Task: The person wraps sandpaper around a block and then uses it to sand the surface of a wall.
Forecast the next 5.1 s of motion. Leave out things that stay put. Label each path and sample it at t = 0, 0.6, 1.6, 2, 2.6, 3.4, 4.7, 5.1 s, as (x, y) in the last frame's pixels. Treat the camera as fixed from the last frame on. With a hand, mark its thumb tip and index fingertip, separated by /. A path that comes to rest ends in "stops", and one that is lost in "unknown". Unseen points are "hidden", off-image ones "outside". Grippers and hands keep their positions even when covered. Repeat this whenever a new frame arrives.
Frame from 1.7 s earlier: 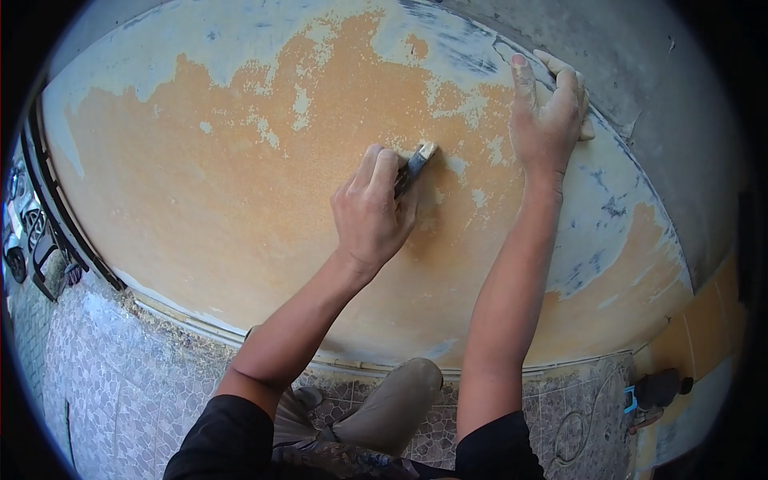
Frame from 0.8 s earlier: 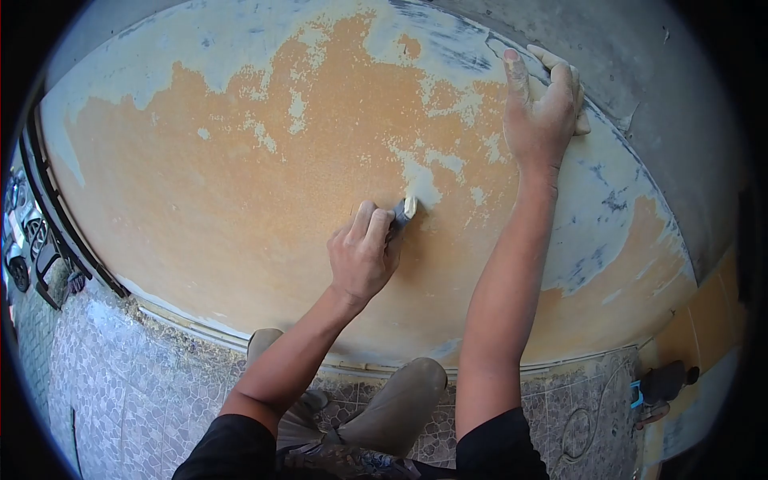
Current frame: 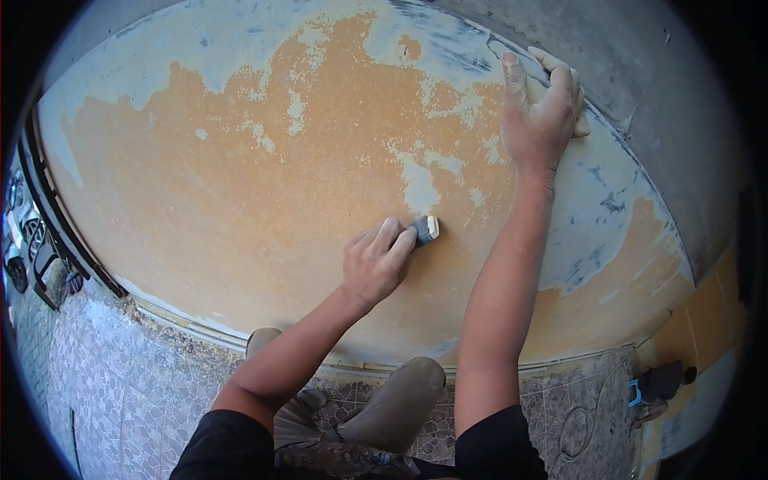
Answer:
sanding block wrapped in gray sandpaper: (419, 234) (426, 223) (431, 191) (432, 211) (435, 179) (428, 182) (424, 233) (411, 262)
left hand: (406, 243)/(409, 233) (417, 240)/(417, 231) (421, 205)/(419, 192) (419, 224)/(418, 214) (427, 198)/(422, 184) (421, 194)/(418, 181) (411, 240)/(413, 231) (407, 269)/(401, 258)

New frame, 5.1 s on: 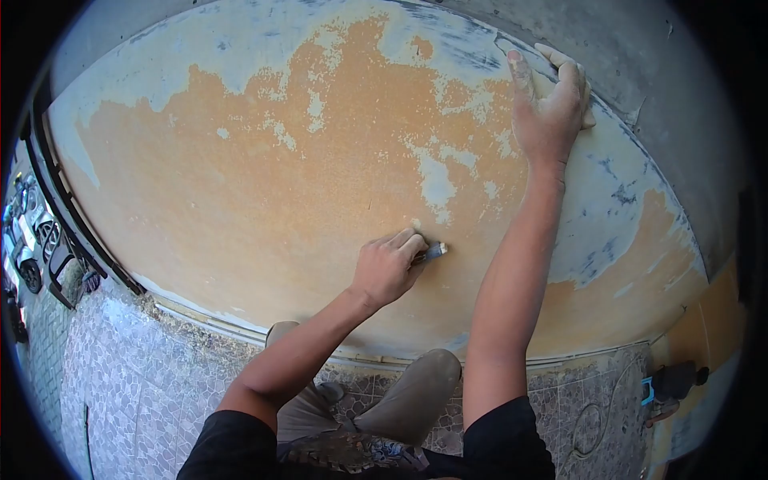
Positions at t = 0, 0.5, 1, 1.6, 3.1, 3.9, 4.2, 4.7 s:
sanding block wrapped in gray sandpaper: (428, 253) (325, 316) (278, 349) (331, 351) (353, 347) (451, 229) (453, 202) (442, 221)
left hand: (424, 260)/(419, 249) (332, 321)/(320, 320) (284, 354)/(274, 351) (334, 347)/(335, 341) (436, 203)/(459, 146) (436, 33)/outside (427, 26)/outside (411, 25)/outside
right hand: (508, 60)/(539, 50) (402, 197)/(452, 161) (393, 205)/(445, 172) (345, 348)/(330, 340) (352, 337)/(342, 342) (439, 226)/(477, 212) (443, 195)/(483, 184) (435, 216)/(470, 206)

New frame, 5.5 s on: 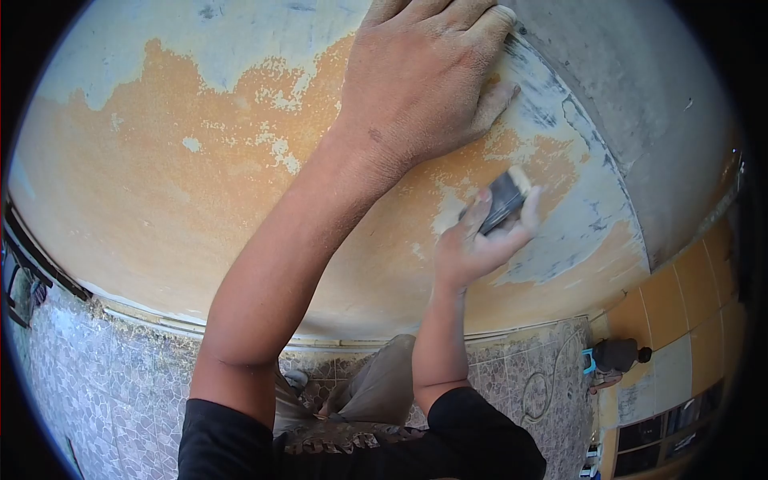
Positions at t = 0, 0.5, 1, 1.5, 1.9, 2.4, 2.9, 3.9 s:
sanding block wrapped in gray sandpaper: (500, 202) (517, 191) (510, 193) (503, 206) (512, 190) (513, 195) (533, 169) (529, 189)
right hand: (486, 191)/(536, 186) (502, 181)/(552, 177) (494, 186)/(538, 178) (488, 195)/(535, 192) (488, 185)/(534, 178) (497, 184)/(543, 177) (512, 166)/(554, 155) (513, 179)/(557, 170)

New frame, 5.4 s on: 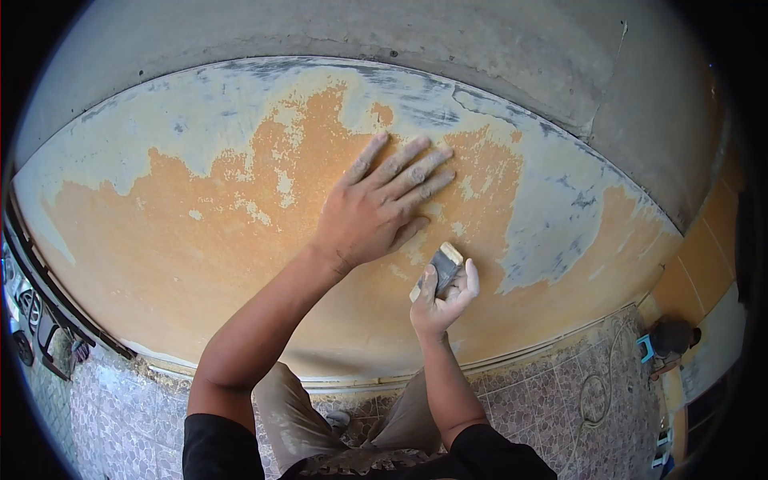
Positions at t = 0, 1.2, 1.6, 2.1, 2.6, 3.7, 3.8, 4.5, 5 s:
sanding block wrapped in gray sandpaper: (440, 271) (444, 217) (432, 203) (407, 212) (396, 186) (390, 110) (398, 174) (400, 111) (406, 106)
left hand: (428, 225)/(458, 178) (381, 109)/(373, 55) (390, 121)/(374, 54) (378, 116)/(372, 55) (360, 128)/(368, 57) stops
right hand: (428, 271)/(463, 258) (433, 208)/(459, 188) (423, 194)/(446, 170) (399, 193)/(418, 169) (388, 174)/(402, 147) (381, 103)/(386, 63) (391, 163)/(398, 133) (391, 110)/(403, 73) (390, 108)/(412, 71)

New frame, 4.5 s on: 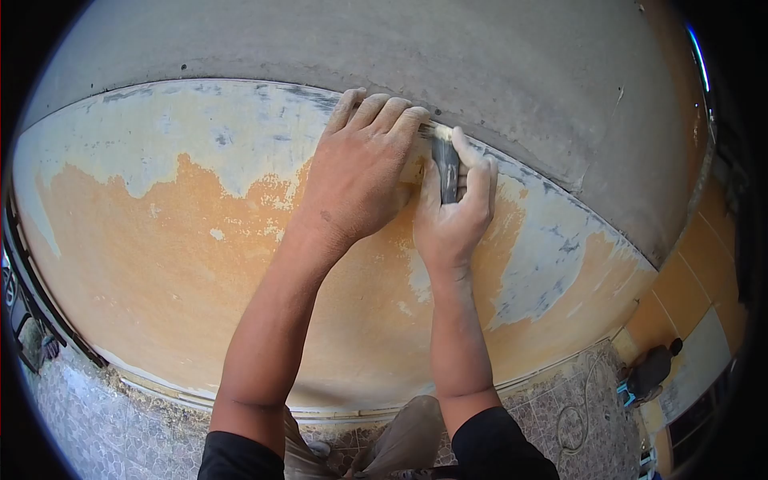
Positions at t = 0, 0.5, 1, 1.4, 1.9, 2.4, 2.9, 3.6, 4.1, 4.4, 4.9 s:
sanding block wrapped in gray sandpaper: (446, 167) (448, 163) (451, 160) (447, 152) (437, 178) (433, 167) (427, 189) (432, 180) (437, 150) (417, 233) (429, 209)
left hand: (406, 175)/(426, 112) (406, 172)/(423, 111) (409, 171)/(423, 112) (405, 172)/(423, 113) (405, 172)/(424, 112) (369, 156)/(363, 87) (363, 154)/(359, 94) (350, 147)/(358, 94) stops
right hand: (436, 164)/(456, 136) (432, 161)/(459, 133) (436, 161)/(459, 130) (433, 153)/(456, 123) (424, 171)/(444, 142) (422, 163)/(441, 127) (417, 185)/(437, 151) (420, 179)/(444, 145) (422, 148)/(449, 109) (406, 225)/(427, 198) (418, 201)/(440, 173)

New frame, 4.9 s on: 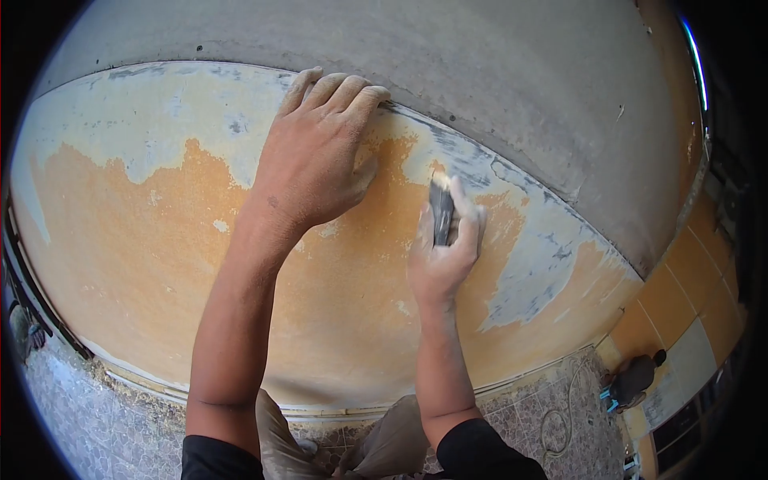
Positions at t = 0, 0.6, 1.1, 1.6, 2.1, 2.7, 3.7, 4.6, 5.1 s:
sanding block wrapped in gray sandpaper: (440, 211) (465, 156) (460, 172) (443, 220) (513, 164) (517, 183) (509, 185) stops
left hand: (366, 145)/(386, 93) (369, 146)/(386, 93) (368, 146)/(387, 93) (367, 146)/(388, 94) (365, 144)/(388, 95) (444, 187)/(425, 107) (432, 147)/(417, 108) (419, 151)/(420, 109) (403, 162)/(420, 109)
right hand: (428, 203)/(454, 177) (449, 157)/(481, 126) (445, 175)/(475, 143) (432, 214)/(455, 190) (506, 152)/(536, 141) (521, 173)/(542, 157) (511, 174)/(528, 156) stops

